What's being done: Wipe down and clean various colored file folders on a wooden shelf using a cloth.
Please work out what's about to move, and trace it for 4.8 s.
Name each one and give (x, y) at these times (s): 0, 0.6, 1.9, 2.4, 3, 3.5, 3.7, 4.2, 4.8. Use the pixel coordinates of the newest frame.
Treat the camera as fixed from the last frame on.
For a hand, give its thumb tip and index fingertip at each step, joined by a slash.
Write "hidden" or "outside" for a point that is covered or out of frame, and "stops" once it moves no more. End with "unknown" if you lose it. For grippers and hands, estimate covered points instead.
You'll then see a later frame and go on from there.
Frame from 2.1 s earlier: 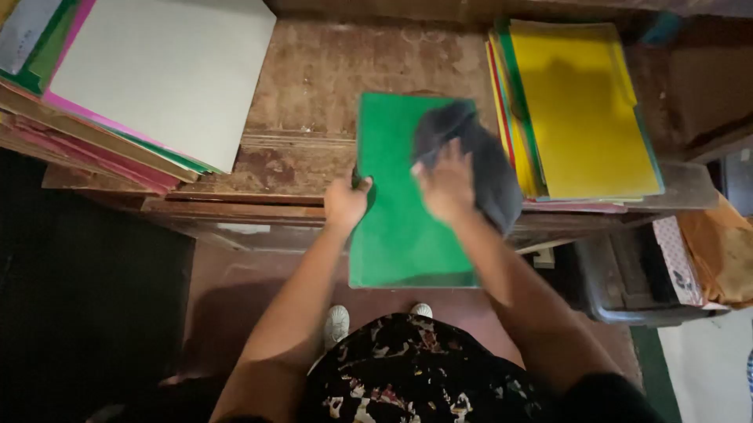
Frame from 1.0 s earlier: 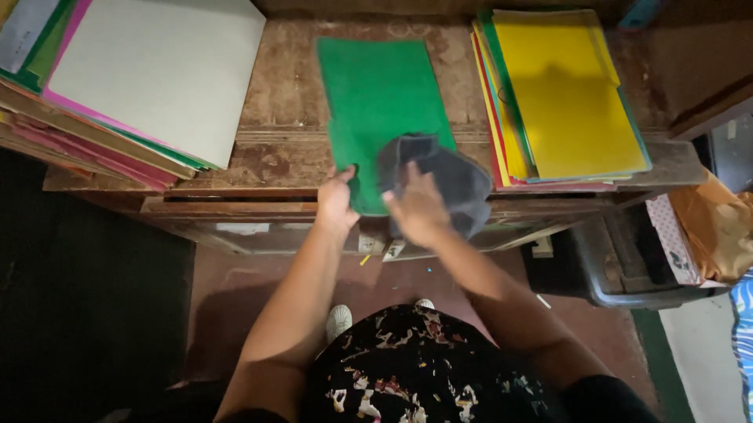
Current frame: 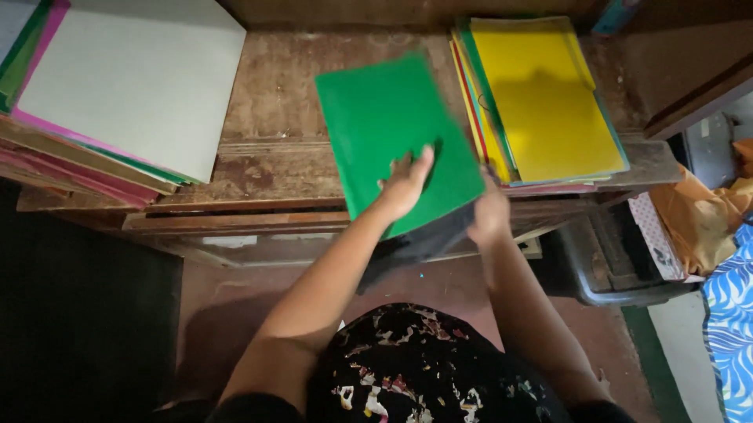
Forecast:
green file folder: (398, 143) (388, 147) (418, 121) (441, 124) (514, 91) (513, 84) (504, 85) (510, 77) (502, 90)
dark grey cloth: (424, 244) (521, 208) (495, 208) (501, 232) (566, 192) (557, 178) (559, 180) (576, 182) (563, 183)
left hand: (433, 148)/(414, 155) (368, 194)/(353, 166) (360, 137)/(346, 107) (400, 126)/(390, 92) (463, 122)/(444, 77) (489, 155)/(485, 128) (488, 161)/(486, 133) (513, 151)/(497, 120) (456, 174)/(452, 147)
right hand: (468, 229)/(483, 170) (525, 177)/(537, 165) (483, 156)/(501, 143) (501, 180)/(503, 173) (572, 133)/(585, 124) (560, 125)/(574, 110) (563, 122)/(576, 100) (520, 150)/(526, 116) (519, 150)/(519, 123)

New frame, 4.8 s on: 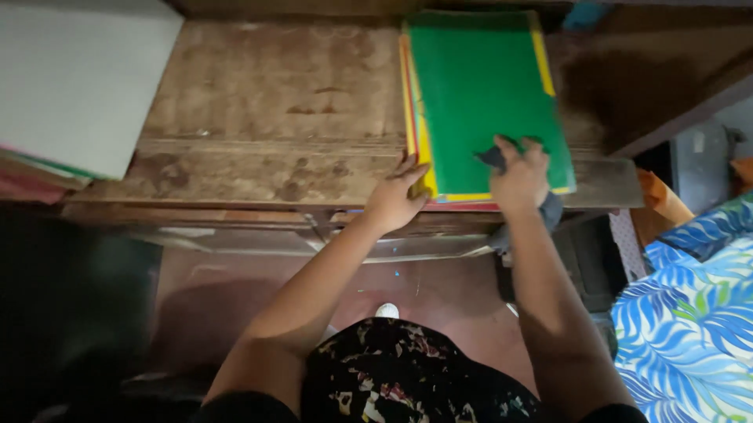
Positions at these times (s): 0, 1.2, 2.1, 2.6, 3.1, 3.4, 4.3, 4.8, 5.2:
dark grey cloth: (544, 209) (245, 212) (171, 214) (222, 203) (290, 204) (359, 223) (418, 243) (449, 246) (408, 249)
white file folder: (77, 85) (77, 85) (191, 102) (240, 102) (312, 94) (342, 103) (323, 159) (286, 159) (286, 159)
stack of pink, green and orange folders: (47, 167) (47, 167) (111, 104) (217, 109) (268, 98) (281, 107) (282, 168) (254, 167) (254, 167)
left hand: (428, 195)/(427, 165) (191, 182)/(147, 145) (87, 190)/outside (164, 167)/(126, 136) (281, 144)/(272, 139) (322, 154)/(317, 152) (415, 285)/(428, 251) (407, 243)/(437, 222) (419, 224)/(448, 219)
right hand: (499, 171)/(499, 142) (236, 185)/(226, 155) (143, 199)/(130, 166) (215, 172)/(205, 152) (292, 155)/(266, 123) (336, 159)/(316, 135) (421, 186)/(416, 143) (462, 258)/(468, 223) (433, 238)/(439, 216)

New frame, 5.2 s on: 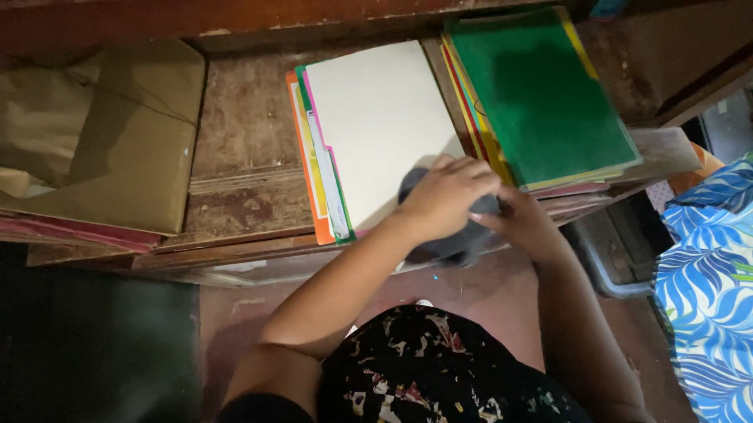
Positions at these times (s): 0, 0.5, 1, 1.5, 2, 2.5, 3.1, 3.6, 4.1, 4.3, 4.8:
dark grey cloth: (453, 229) (434, 206) (450, 196) (486, 229) (540, 218) (520, 196) (442, 174) (457, 180) (437, 207) (451, 197) (458, 189)
white file folder: (382, 129) (382, 129) (382, 129) (382, 129) (382, 129) (397, 144) (373, 108) (381, 122) (406, 130) (406, 134) (403, 136)
left hand: (466, 201)/(496, 192) (417, 169)/(424, 144) (409, 148)/(394, 134) (441, 178)/(442, 150) (465, 208)/(467, 176) (455, 170)/(448, 158) (341, 197)/(330, 183) (366, 196)/(361, 187) (369, 202)/(367, 203) (370, 210)/(371, 220) (374, 211)/(372, 224)
right hand: (474, 217)/(476, 195) (449, 179)/(442, 197) (535, 187)/(529, 195) (531, 188)/(523, 191) (553, 204)/(539, 197) (541, 162)/(520, 150) (380, 195)/(373, 162) (456, 171)/(454, 164) (380, 192)/(368, 174) (407, 174)/(404, 149) (414, 161)/(410, 137)

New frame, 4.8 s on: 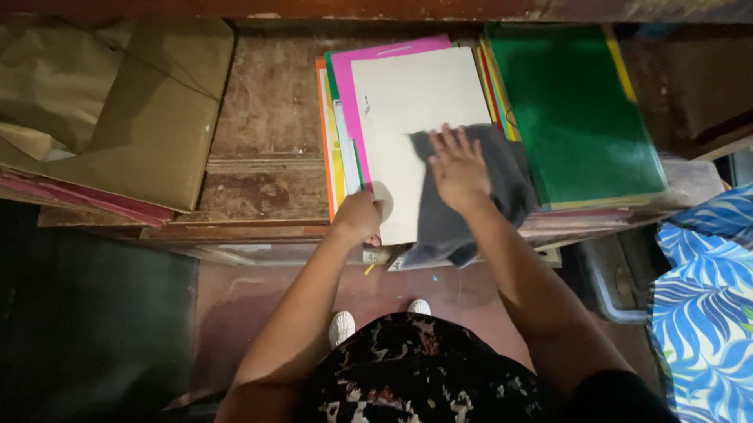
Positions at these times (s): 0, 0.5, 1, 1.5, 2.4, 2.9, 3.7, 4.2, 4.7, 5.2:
dark grey cloth: (471, 194) (471, 212) (458, 219) (446, 213) (401, 204) (508, 220) (469, 229) (488, 232) (528, 165) (489, 140)
white file folder: (421, 135) (419, 129) (419, 129) (419, 129) (419, 129) (412, 127) (429, 148) (436, 150) (443, 173) (437, 185)
left hand: (383, 208)/(380, 221) (440, 224)/(428, 159) (436, 191)/(438, 179) (440, 187)/(437, 183) (393, 188)/(395, 159) (399, 183)/(355, 147) (378, 180)/(370, 161) (394, 190)/(380, 159) (391, 216)/(377, 178) (393, 206)/(383, 184)
right hand: (428, 161)/(427, 136) (436, 172)/(439, 153) (485, 221)/(495, 197) (435, 205)/(440, 178) (405, 213)/(398, 189) (517, 206)/(508, 180) (475, 200)/(461, 173) (502, 214)/(485, 193) (527, 163)/(508, 134) (475, 165)/(473, 143)

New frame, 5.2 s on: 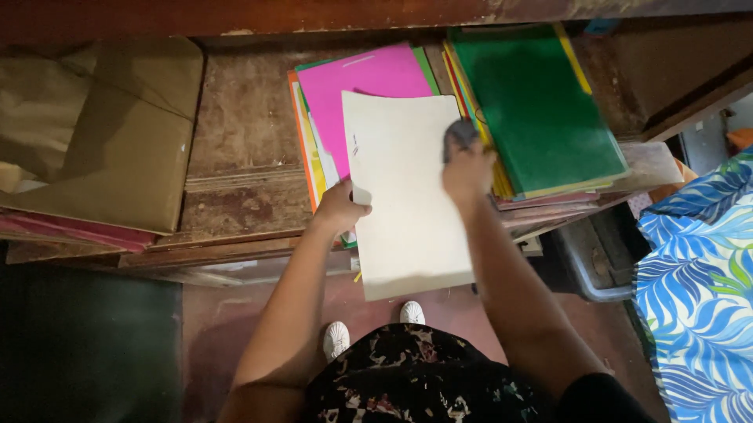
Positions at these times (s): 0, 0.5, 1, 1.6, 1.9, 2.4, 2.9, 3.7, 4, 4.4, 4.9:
dark grey cloth: (461, 141) (443, 134) (439, 110) (458, 119) (432, 190) (420, 175) (486, 100) (454, 193) (455, 156) (439, 153) (435, 177)
white file folder: (412, 192) (410, 188) (404, 191) (406, 189) (400, 186) (407, 176) (404, 135) (400, 172) (396, 174) (396, 176) (384, 166)
left hand: (373, 214)/(361, 193) (375, 190)/(346, 169) (354, 183)/(345, 170) (352, 178)/(343, 167) (352, 171)/(343, 162) (372, 121)/(385, 103) (403, 139)/(413, 110) (374, 200)/(347, 172) (374, 198)/(339, 179) (361, 199)/(353, 196) (330, 178)/(332, 175)
right hand: (450, 166)/(446, 145) (432, 154)/(433, 138) (432, 135)/(428, 123) (447, 141)/(456, 122) (393, 170)/(407, 168) (380, 154)/(410, 103) (465, 143)/(465, 99) (439, 198)/(436, 180) (437, 178)/(443, 155) (427, 170)/(438, 146) (428, 197)/(417, 178)

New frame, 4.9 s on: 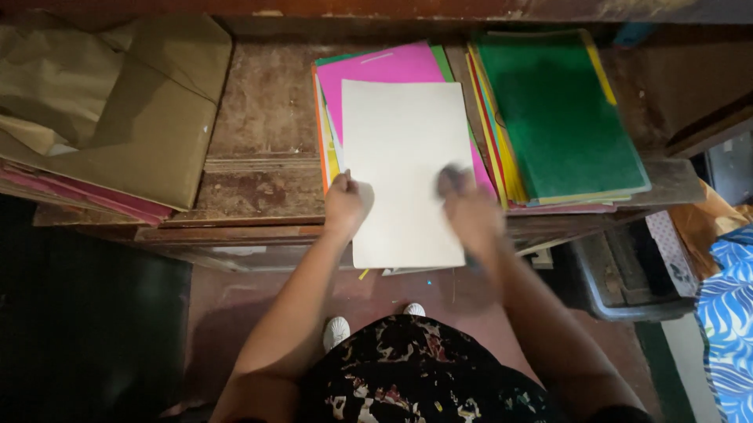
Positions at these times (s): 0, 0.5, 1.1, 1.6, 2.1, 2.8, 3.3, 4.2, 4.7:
dark grey cloth: (456, 188) (432, 229) (483, 173) (469, 138) (479, 131) (472, 196) (429, 235) (461, 232) (505, 224)
white file folder: (406, 173) (398, 147) (409, 198) (410, 196) (403, 198) (345, 140) (423, 115) (414, 136) (348, 138)
left hand: (351, 180)/(353, 177) (343, 168)/(347, 165) (353, 183)/(355, 176) (377, 182)/(361, 158) (375, 181)/(356, 160) (314, 154)/(304, 139) (466, 155)/(452, 127) (379, 125)/(380, 113) (360, 202)/(367, 176)
right hand: (447, 207)/(438, 187) (408, 246)/(401, 217) (471, 161)/(462, 130) (453, 150)/(451, 138) (471, 145)/(473, 128) (469, 153)/(467, 131) (473, 135)/(454, 126) (464, 182)/(462, 167) (508, 173)/(526, 160)

